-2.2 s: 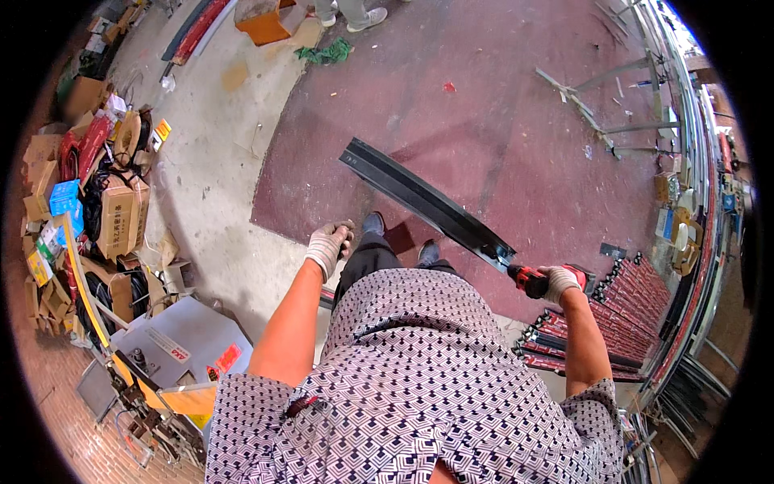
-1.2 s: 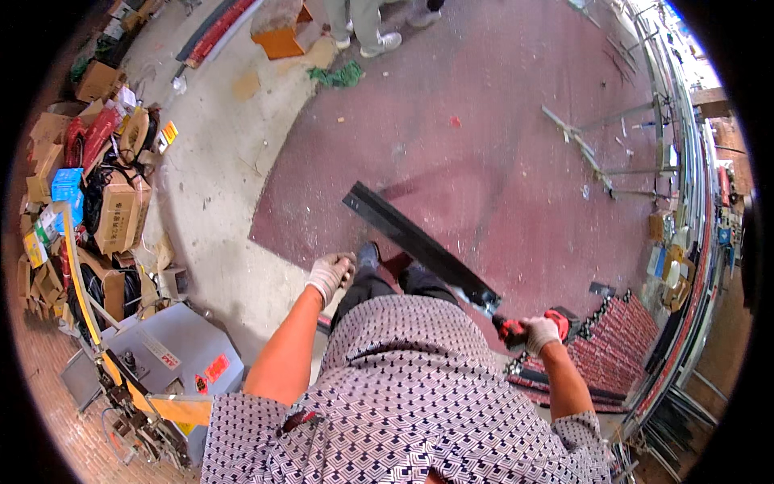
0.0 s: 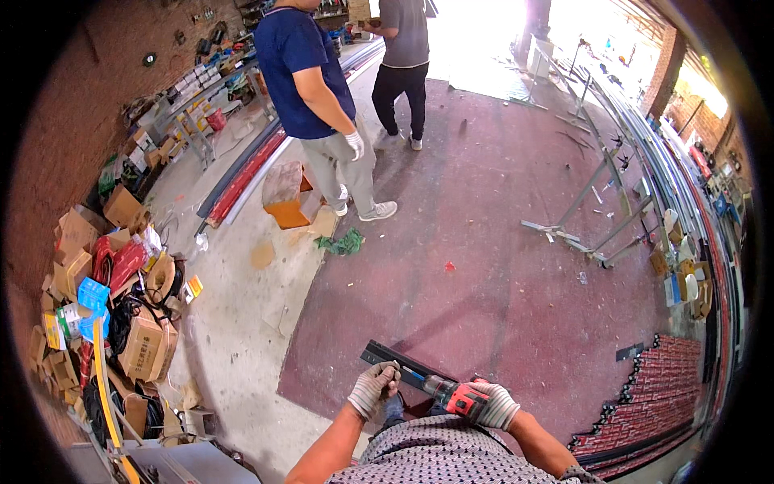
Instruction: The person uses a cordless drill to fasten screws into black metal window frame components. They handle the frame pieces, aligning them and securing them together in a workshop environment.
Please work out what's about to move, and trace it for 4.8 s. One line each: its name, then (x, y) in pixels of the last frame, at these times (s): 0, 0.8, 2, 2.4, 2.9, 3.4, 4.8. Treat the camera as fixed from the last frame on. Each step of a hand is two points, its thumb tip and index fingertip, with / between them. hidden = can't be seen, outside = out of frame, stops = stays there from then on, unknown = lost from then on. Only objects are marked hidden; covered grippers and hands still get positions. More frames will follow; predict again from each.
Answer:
red and black cordless drill: (460, 398) (458, 412) (456, 404) (457, 391) (459, 379) (457, 380) (451, 376)
black metal window frame: (411, 368) (411, 368) (411, 368) (411, 368) (393, 360) stops
left hand: (392, 368)/(396, 367) (385, 374)/(394, 376) (388, 375)/(401, 378) (393, 381)/(402, 392) (406, 378)/(409, 395) stops
right hand: (470, 383)/(469, 384) (465, 396)/(461, 398) (463, 388)/(455, 390) (460, 380)/(454, 385) (458, 392)/(452, 377) (460, 374)/(455, 378) (458, 358)/(452, 365)

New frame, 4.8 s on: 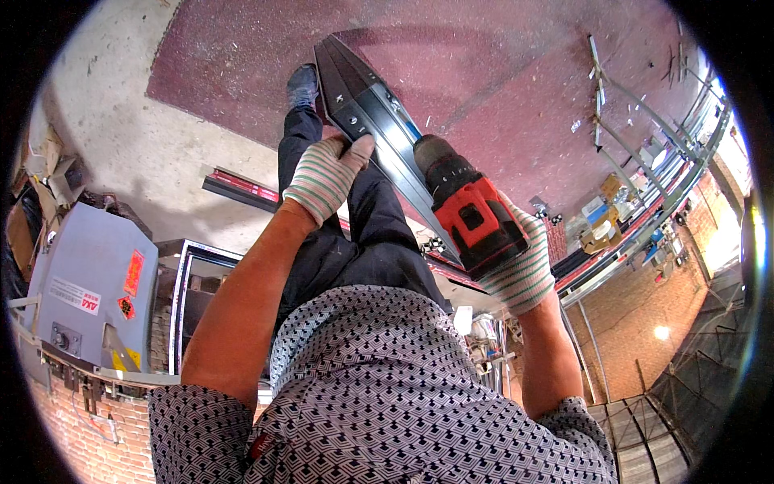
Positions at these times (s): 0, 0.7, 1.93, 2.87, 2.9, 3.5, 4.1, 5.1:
red and black cordless drill: (470, 212) (470, 218) (493, 222) (486, 223) (489, 222) (490, 222) (490, 226) (491, 239)
black metal window frame: (376, 121) (371, 115) (381, 112) (378, 107) stops
left hand: (372, 141)/(358, 157) (378, 151)/(363, 163) (393, 153)/(379, 162) (391, 154)/(374, 165) (391, 153)/(374, 164) (391, 154)/(383, 164) stops
right hand: (500, 196)/(479, 189) (489, 207)/(474, 198) (507, 209)/(501, 194) (511, 198)/(502, 199) (512, 196)/(503, 197) (506, 211)/(500, 210) (502, 223)/(503, 202) (503, 237)/(509, 211)

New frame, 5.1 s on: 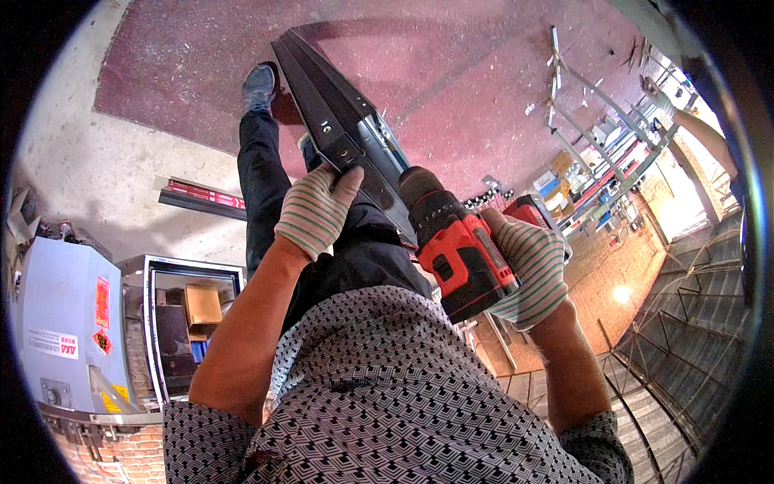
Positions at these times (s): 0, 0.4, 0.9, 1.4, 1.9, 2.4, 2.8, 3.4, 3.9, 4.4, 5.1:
red and black cordless drill: (460, 252) (460, 251) (455, 240) (444, 205) (458, 288) (462, 311) (467, 321) (468, 328) (472, 329) (470, 321) (415, 245)
black metal window frame: (351, 128) (349, 126) (347, 124) (353, 148) (472, 314) stops
handful of small screws: hidden hidden hidden hidden (337, 233) (444, 295) (465, 317) hidden hidden hidden hidden
silver screw: hidden hidden hidden hidden hidden hidden hidden (469, 302) (450, 305) (403, 303) hidden
left hand: (358, 174)/(349, 177) (360, 176)/(349, 182) (357, 166)/(347, 167) (348, 153)/(330, 166) (323, 196)/(358, 202) (452, 280)/(483, 259) (484, 310)/(506, 284) (470, 306)/(478, 285) (453, 308)/(449, 292) (403, 307)/(395, 290) (333, 177)/(328, 201)
right hand: (471, 250)/(476, 226) (467, 253)/(487, 227) (470, 228)/(493, 209) (464, 223)/(466, 185) (483, 263)/(468, 262) (476, 304)/(464, 288) (476, 318)/(467, 299) (476, 326)/(466, 306) (473, 332)/(466, 310) (456, 326)/(457, 317) (440, 229)/(419, 224)

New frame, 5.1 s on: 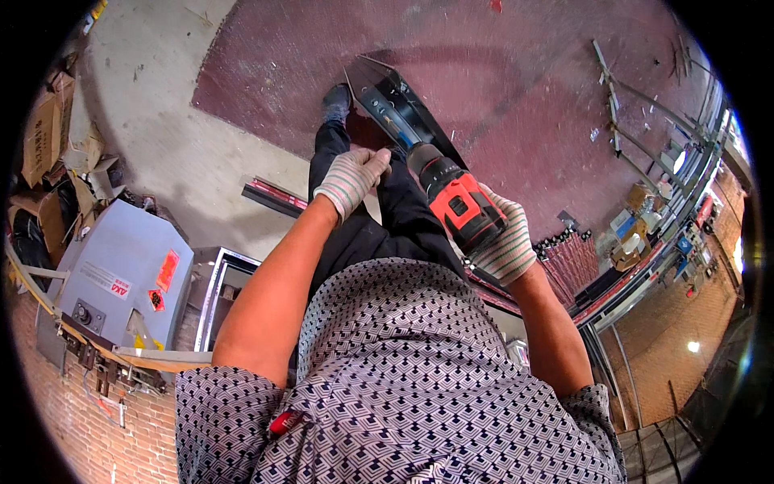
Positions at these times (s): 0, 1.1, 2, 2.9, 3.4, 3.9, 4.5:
red and black cordless drill: (460, 203) (459, 192) (458, 188) (459, 187) (458, 178) (443, 175) (450, 183)
left hand: (390, 150)/(386, 175) (398, 136)/(388, 146) (399, 136)/(393, 146) (402, 136)/(392, 143) (402, 135)/(394, 137) (402, 140)/(394, 146) (403, 142)/(396, 148)
right hand: (482, 187)/(462, 182) (481, 179)/(463, 173) (481, 171)/(464, 168) (485, 169)/(466, 166) (472, 159)/(461, 160) (444, 194)/(450, 158) (460, 199)/(465, 176)

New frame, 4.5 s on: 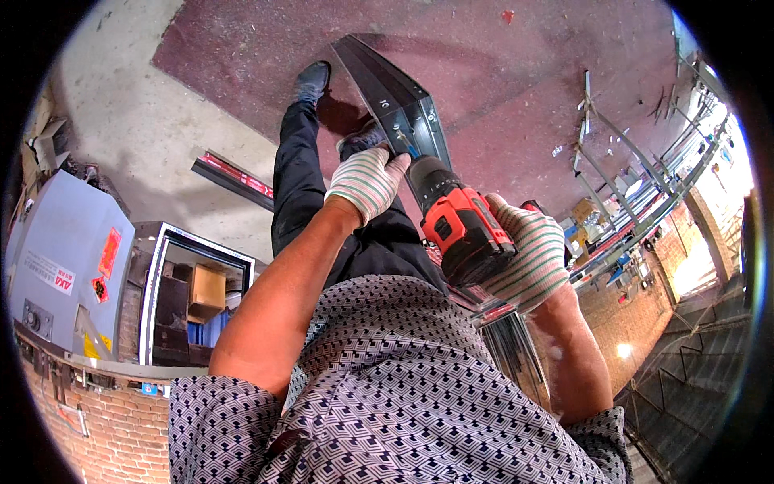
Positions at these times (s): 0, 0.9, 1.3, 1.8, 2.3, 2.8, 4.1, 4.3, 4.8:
red and black cordless drill: (461, 224) (465, 222) (464, 225) (462, 220) (461, 185) (442, 216) (468, 272) (463, 276) (451, 248)
black metal window frame: (400, 109) (404, 110) (404, 108) (403, 108) (395, 105) (389, 120) stops
left hand: (405, 156)/(390, 157) (405, 158)/(390, 159) (407, 156)/(396, 157) (406, 159)/(394, 159) (400, 150)/(385, 152) (376, 144)/(373, 161) (478, 216)/(475, 201) (450, 202)/(455, 191) (445, 185)/(445, 182)
right hand: (470, 243)/(476, 218) (476, 243)/(488, 217) (473, 245)/(485, 212) (473, 236)/(490, 203) (489, 199)/(498, 167) (472, 226)/(475, 202) (459, 282)/(450, 277) (477, 272)/(461, 276) (475, 246)/(464, 234)

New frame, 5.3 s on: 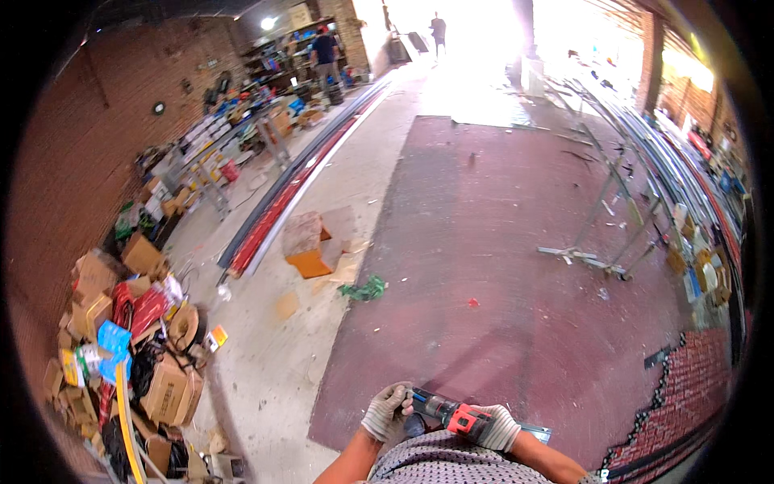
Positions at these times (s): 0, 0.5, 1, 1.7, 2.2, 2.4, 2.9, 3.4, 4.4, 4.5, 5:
red and black cordless drill: (462, 419) (462, 410) (465, 408) (466, 411) (463, 409) (464, 408) (464, 410) (460, 416) (498, 415) (491, 416) (496, 436)
black metal window frame: (532, 433) (532, 433) (532, 433) (532, 433) (532, 433) (532, 433) (532, 433) (532, 433) (465, 430) stops
silver screw: hidden hidden hidden hidden hidden hidden hidden (392, 386) (456, 389) (453, 390) (458, 406)
left hand: (401, 387)/(408, 386) (399, 386)/(406, 384) (402, 383)/(409, 386) (403, 391)/(406, 394) (402, 386)/(402, 395) (403, 384)/(402, 395) (401, 385)/(402, 396) (381, 380)/(400, 400) (408, 404)/(419, 418) (411, 405)/(422, 416) (412, 399)/(424, 407)
right hand: (475, 407)/(459, 409) (474, 405)/(459, 410) (471, 415)/(460, 413) (478, 401)/(463, 404) (476, 399)/(460, 403) (472, 402)/(457, 407) (474, 400)/(458, 404) (461, 418)/(451, 414) (479, 427)/(485, 424) (473, 425)/(478, 423) (474, 434)/(476, 430)

